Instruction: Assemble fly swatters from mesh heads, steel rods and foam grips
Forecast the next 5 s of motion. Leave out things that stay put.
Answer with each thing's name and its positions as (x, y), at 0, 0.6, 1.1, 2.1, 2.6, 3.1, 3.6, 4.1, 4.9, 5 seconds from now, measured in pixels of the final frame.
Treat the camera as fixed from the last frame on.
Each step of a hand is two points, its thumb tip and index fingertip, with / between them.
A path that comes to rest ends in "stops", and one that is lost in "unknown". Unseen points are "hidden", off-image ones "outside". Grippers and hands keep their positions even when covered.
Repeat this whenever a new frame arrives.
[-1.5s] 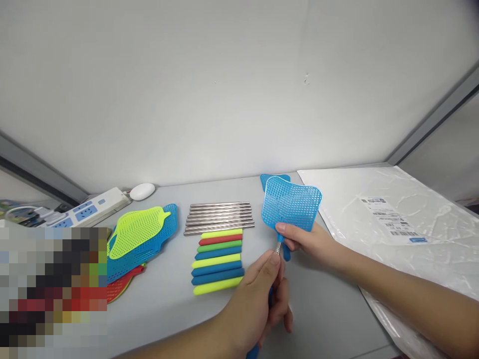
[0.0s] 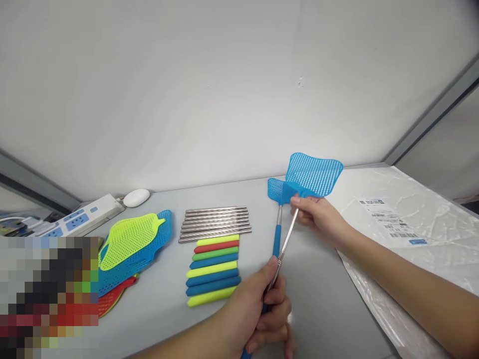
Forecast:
blue telescopic fly swatter: (287, 239) (287, 233) (289, 227) (302, 224) (300, 223) (315, 205) (326, 207) (327, 211) (346, 198) (344, 199)
left hand: (271, 255)/(272, 302) (272, 257)/(290, 295) (274, 254)/(280, 282) (275, 264)/(281, 297) (277, 255)/(280, 287) (278, 254)/(276, 289) (281, 260)/(279, 295) (283, 266)/(281, 305) (275, 255)/(276, 301) (276, 259)/(274, 306)
right hand: (291, 198)/(305, 217) (274, 237)/(292, 258) (280, 214)/(301, 232) (272, 253)/(297, 259) (274, 242)/(300, 245) (307, 185)/(328, 198) (334, 162)/(348, 185) (281, 233)/(304, 252) (337, 164)/(357, 191) (335, 166)/(354, 194)

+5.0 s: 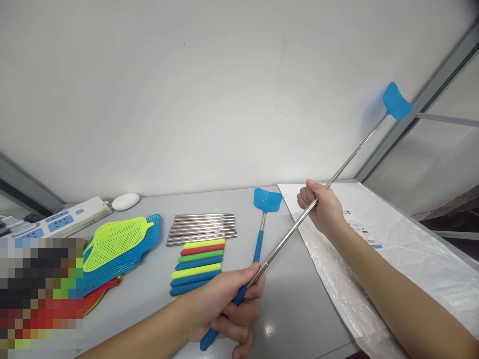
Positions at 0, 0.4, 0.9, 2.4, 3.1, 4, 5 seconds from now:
blue telescopic fly swatter: (311, 207) (299, 222) (310, 211) (312, 209) (301, 215) (300, 223) (292, 228)
left hand: (255, 259)/(250, 298) (261, 271)/(247, 335) (257, 267)/(256, 304) (253, 266)/(245, 301) (253, 262)/(243, 294) (257, 267)/(244, 307) (254, 262)/(242, 298)
right hand: (306, 181)/(321, 204) (294, 199)/(301, 224) (320, 179)/(327, 202) (270, 228)/(281, 255) (306, 185)/(310, 207) (274, 226)/(285, 253) (316, 180)/(304, 193)

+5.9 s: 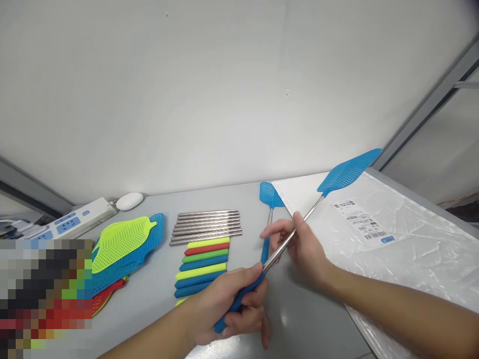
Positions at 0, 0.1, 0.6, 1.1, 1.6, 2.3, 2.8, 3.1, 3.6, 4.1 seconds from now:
blue telescopic fly swatter: (298, 227) (298, 228) (294, 232) (296, 242) (288, 237) (286, 252) (296, 222) (296, 204) (297, 202) hidden
left hand: (259, 259)/(247, 304) (260, 259)/(248, 304) (260, 259)/(250, 302) (262, 266)/(248, 312) (258, 258)/(251, 307) (260, 260)/(251, 316) (278, 271)/(287, 310) (286, 308)/(283, 321) (270, 244)/(274, 223) (274, 240)/(275, 234)
right hand: (290, 217)/(259, 245) (307, 201)/(273, 223) (317, 180)/(288, 194) (291, 212)/(266, 227) (310, 211)/(265, 222) (301, 218)/(272, 220) (304, 182)/(299, 197) (299, 181)/(300, 188) (299, 181)/(294, 185) unknown

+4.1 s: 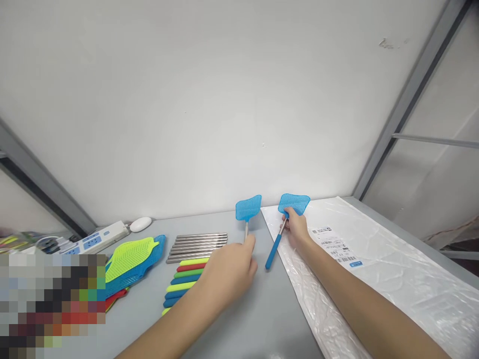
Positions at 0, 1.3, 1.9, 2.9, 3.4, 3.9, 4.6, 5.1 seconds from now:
blue telescopic fly swatter: (246, 231) (252, 238) (249, 243) (250, 249) stops
steel rod: (202, 234) (202, 234) (202, 234) (204, 238) (194, 226) (249, 291) (253, 327) outside
blue mesh swatter head: (138, 271) (138, 271) (138, 271) (138, 271) (138, 271) (135, 270) (120, 269) (21, 347)
neon yellow mesh swatter head: (130, 256) (130, 256) (130, 256) (130, 256) (132, 264) (131, 263) (118, 257) (128, 254)
left hand: (247, 258)/(251, 253) (265, 292)/(264, 274) (274, 294)/(265, 282) (130, 295)/(134, 281) (135, 291)/(150, 280) (134, 290)/(150, 272) (139, 267)/(146, 265) (48, 334)/(64, 339)

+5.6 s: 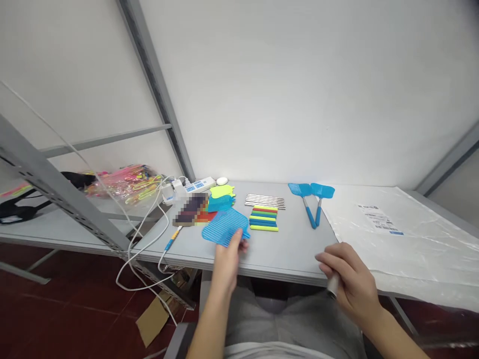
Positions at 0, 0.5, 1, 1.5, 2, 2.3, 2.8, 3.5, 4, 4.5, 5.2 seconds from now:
steel rod: (335, 280) (287, 231) (281, 226) (304, 222) (306, 245) (302, 252) (303, 239) (304, 240) (279, 241) (257, 264) (251, 264)
blue mesh swatter head: (225, 227) (231, 225) (238, 234) stops
blue foam grip: (263, 223) (263, 223) (263, 223) (285, 209) (278, 227) (270, 236) (260, 237) (261, 237) (247, 248) (226, 267) (231, 267)
left hand: (242, 230)/(243, 235) (239, 232)/(209, 216) (254, 243)/(253, 238) (267, 231)/(269, 231) (262, 224)/(265, 223) (253, 232)/(257, 223) (247, 235)/(250, 234) (249, 236)/(252, 235) (240, 247)/(247, 244) (202, 237)/(230, 244) (211, 237)/(236, 247)
right hand: (325, 264)/(315, 261) (285, 229)/(278, 229) (276, 225)/(276, 225) (301, 219)/(299, 217) (292, 235)/(292, 230) (288, 242)/(288, 238) (287, 242)/(289, 228) (288, 240)/(286, 232) (275, 242)/(278, 236) (263, 265)/(266, 268) (252, 266)/(260, 267)

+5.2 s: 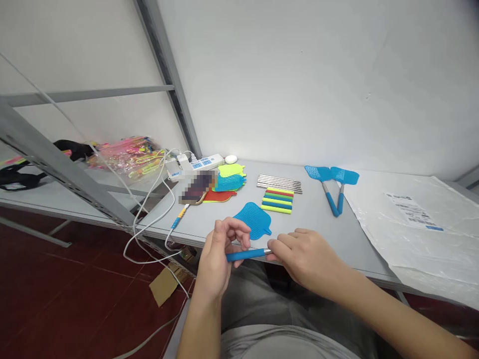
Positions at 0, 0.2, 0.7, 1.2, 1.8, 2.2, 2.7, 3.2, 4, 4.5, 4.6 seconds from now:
steel rod: (268, 251) (260, 242) (252, 234) (244, 227) (314, 258) (317, 262) (318, 266) (328, 262) (330, 267) (338, 263) (336, 263)
blue mesh swatter head: (251, 219) (251, 219) (249, 221) (309, 237) (397, 236) (404, 238) (403, 241) (414, 241) (397, 242) (394, 243) (388, 240)
blue foam grip: (245, 254) (244, 247) (240, 243) (235, 239) (290, 272) (293, 275) (292, 275) (297, 272) (308, 275) hidden hidden
left hand: (223, 219)/(250, 232) (246, 228)/(251, 232) unknown
right hand: (268, 254)/(276, 255) (261, 243)/(265, 240) (241, 262)/(243, 226) (320, 241)/(310, 227) (397, 242)/(386, 253) (397, 248)/(382, 263) (390, 253)/(386, 286) (380, 248)/(392, 277) (353, 249)/(366, 278) (346, 256)/(352, 278) (352, 250)/(353, 266)

